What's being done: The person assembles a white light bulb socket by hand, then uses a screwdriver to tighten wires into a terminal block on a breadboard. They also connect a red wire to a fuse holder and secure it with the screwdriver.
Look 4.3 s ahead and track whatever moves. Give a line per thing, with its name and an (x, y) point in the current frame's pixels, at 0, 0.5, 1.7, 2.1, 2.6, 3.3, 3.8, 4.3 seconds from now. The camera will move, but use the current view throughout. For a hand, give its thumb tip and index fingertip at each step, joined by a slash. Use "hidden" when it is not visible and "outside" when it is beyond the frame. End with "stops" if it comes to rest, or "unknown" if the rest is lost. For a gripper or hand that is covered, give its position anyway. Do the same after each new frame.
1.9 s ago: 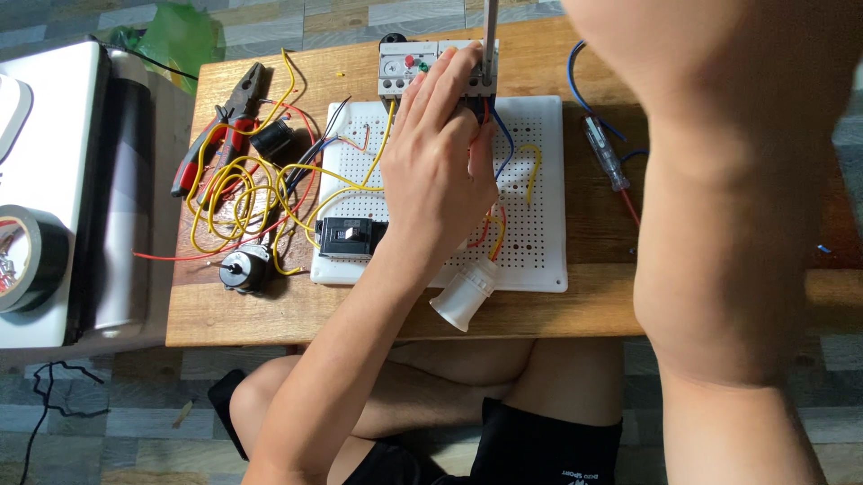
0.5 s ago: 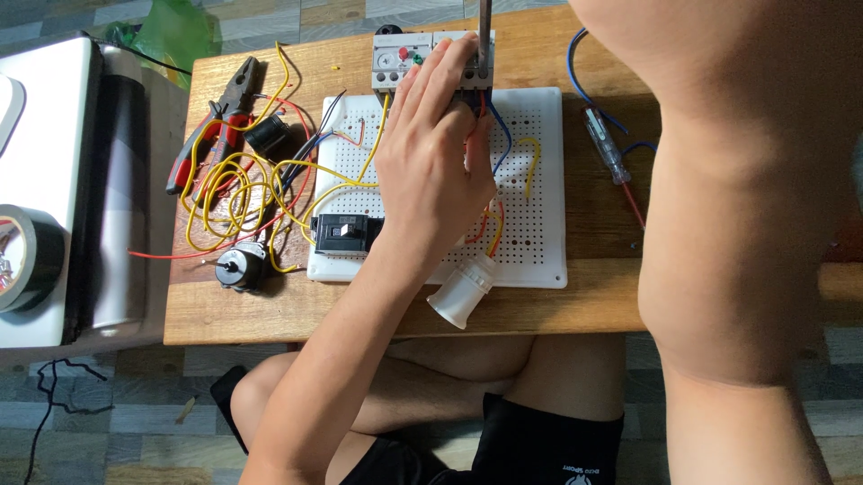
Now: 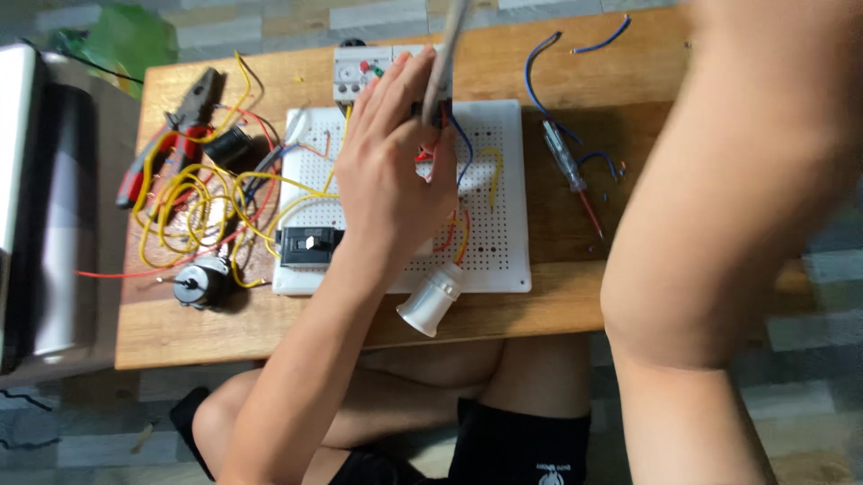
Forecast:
green-handled screwdriver: hidden (581, 118) (547, 168) (542, 42) stops
clear tester screwdriver with red shaft: (572, 175) (572, 175) (572, 175) (572, 175) (572, 175) (572, 175) (572, 175) (590, 250)
short red wire: (444, 124) (437, 138) (448, 150) (460, 161) (478, 149) (463, 146) (452, 157) hidden
left hand: (440, 133)/(441, 140) (445, 169)/(448, 184) (462, 185)/(451, 196) (448, 178)/(462, 190) (446, 170)/(456, 174) (444, 158)/(459, 157) (601, 183)/(614, 188) (583, 141)/(595, 151)

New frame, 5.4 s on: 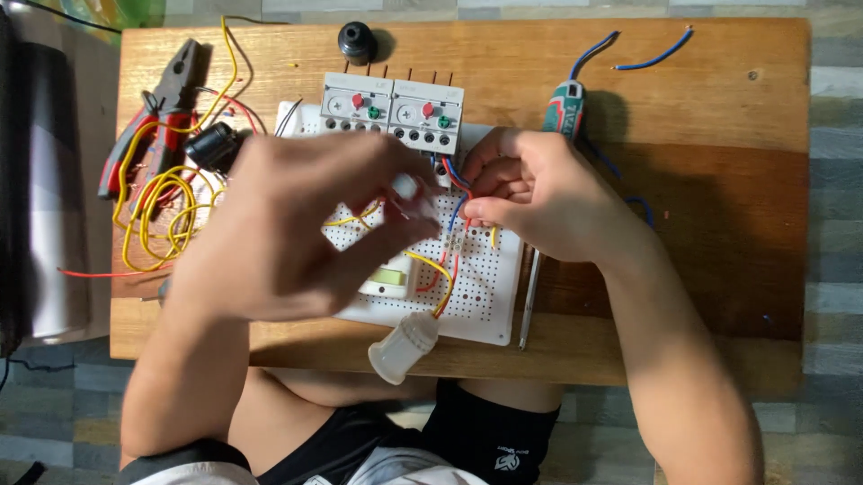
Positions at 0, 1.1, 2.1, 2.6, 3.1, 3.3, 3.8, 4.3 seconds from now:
clear tester screwdriver with red shaft: (418, 205) (433, 219) hidden hidden hidden hidden (418, 238) (412, 284)
short red wire: (462, 187) (467, 189) (464, 183) (479, 209) (482, 208) (481, 205) (474, 200) (453, 210)
left hand: (430, 216)/(407, 210) (430, 232)/(442, 216) (480, 246)/(476, 207) (479, 229)/(468, 173) (478, 225)/(485, 175) (499, 228)/(474, 163) (454, 245)/(396, 238) (426, 297)/(399, 314)
right hand: (470, 213)/(464, 185) (470, 216)/(468, 181) (468, 209)/(466, 185) (476, 224)/(466, 190) (480, 232)/(474, 188) (483, 229)/(480, 188) (485, 234)/(473, 191) (454, 256)/(472, 230)

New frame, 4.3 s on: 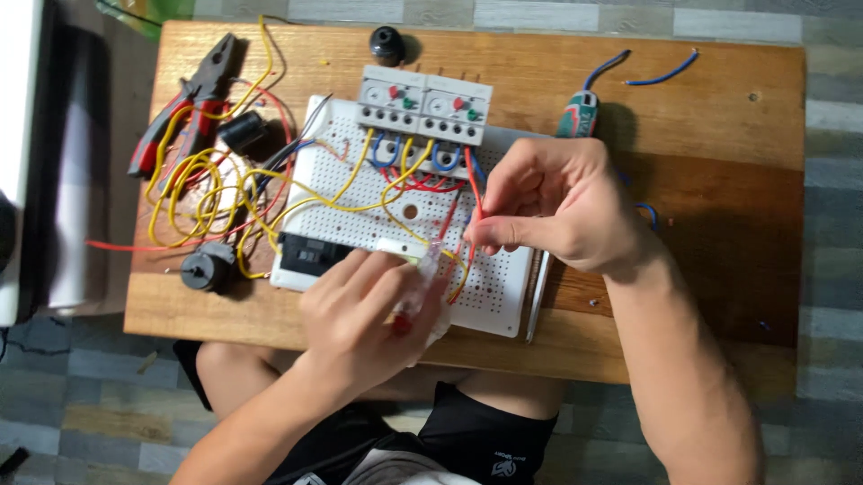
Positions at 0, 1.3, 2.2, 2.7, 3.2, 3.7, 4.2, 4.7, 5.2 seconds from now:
clear tester screwdriver with red shaft: (429, 267) (425, 288) (421, 303) (422, 301) (422, 299) (420, 297) stops
short red wire: (476, 193) (453, 230) (440, 233) (437, 229) stops
left hand: (446, 274)/(420, 287) (437, 243)/(432, 256) (419, 245)/(412, 248) (412, 241)/(415, 247) (418, 240)/(415, 240) (415, 241)/(412, 250) (415, 239)/(415, 247) (413, 237)/(414, 243) (409, 238)/(408, 244)
right hand: (474, 236)/(493, 212) (443, 233)/(441, 234) (444, 230)/(444, 230) (443, 229)/(443, 229) (444, 231)/(445, 231) (442, 231)/(443, 231) stops

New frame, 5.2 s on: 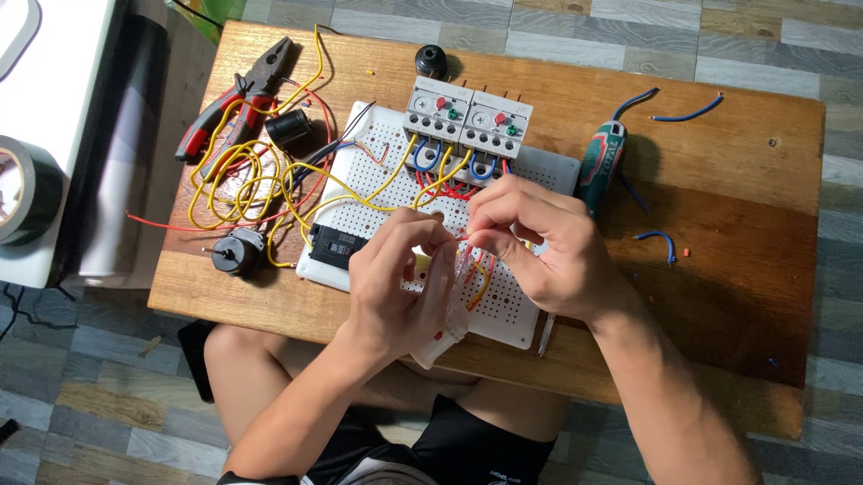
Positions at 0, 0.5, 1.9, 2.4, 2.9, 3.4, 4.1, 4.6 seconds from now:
clear tester screwdriver with red shaft: (449, 294) (464, 274) (464, 277) (464, 277) (464, 275) (466, 271) (468, 266) (473, 269)
short red wire: (464, 237) (521, 183) (516, 189) (514, 190) (526, 192) (518, 200) stops
left hand: (444, 242)/(443, 247) (482, 300)/(467, 273) (472, 304)/(461, 268) (470, 303)/(461, 269) (470, 301)/(463, 271) (469, 299)/(464, 267) (469, 298)/(466, 262) (473, 296)/(467, 260)
right hand: (474, 235)/(473, 237) (511, 232)/(517, 226) (508, 226)/(520, 204) (502, 228)/(513, 199) (518, 226)/(536, 195) (518, 208)/(516, 200) (512, 217)/(510, 206) (516, 225)/(515, 217)

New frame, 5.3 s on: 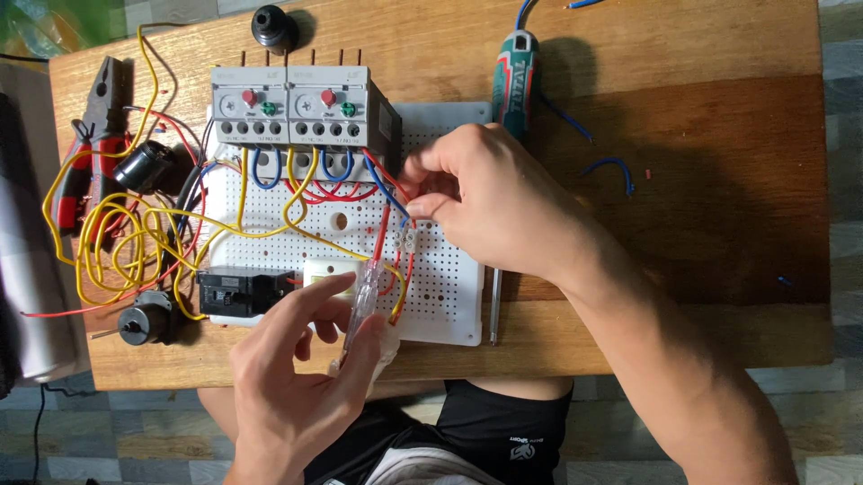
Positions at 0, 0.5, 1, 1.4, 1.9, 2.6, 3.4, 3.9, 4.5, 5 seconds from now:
clear tester screwdriver with red shaft: (368, 286) (346, 284) (318, 290) (312, 290) (309, 297) (341, 259) (368, 257) (363, 266) (362, 264) (346, 257)
left hand: (375, 318)/(353, 281) (342, 305)/(322, 290) (279, 328)/(269, 310) (264, 335)/(256, 321) (259, 329)/(240, 325) (345, 264)/(321, 223) (333, 267)/(348, 253) (342, 273)/(350, 272) (349, 273)/(356, 263) (367, 258)/(325, 257)
right hand: (419, 206)/(400, 210) (423, 202)/(405, 213) (429, 199)/(404, 215) (424, 204)/(402, 215) (424, 200)/(408, 218) (424, 210)/(423, 221) (422, 207)/(426, 222) (426, 209)/(425, 223) (427, 207)/(426, 223) (422, 212)/(413, 224)

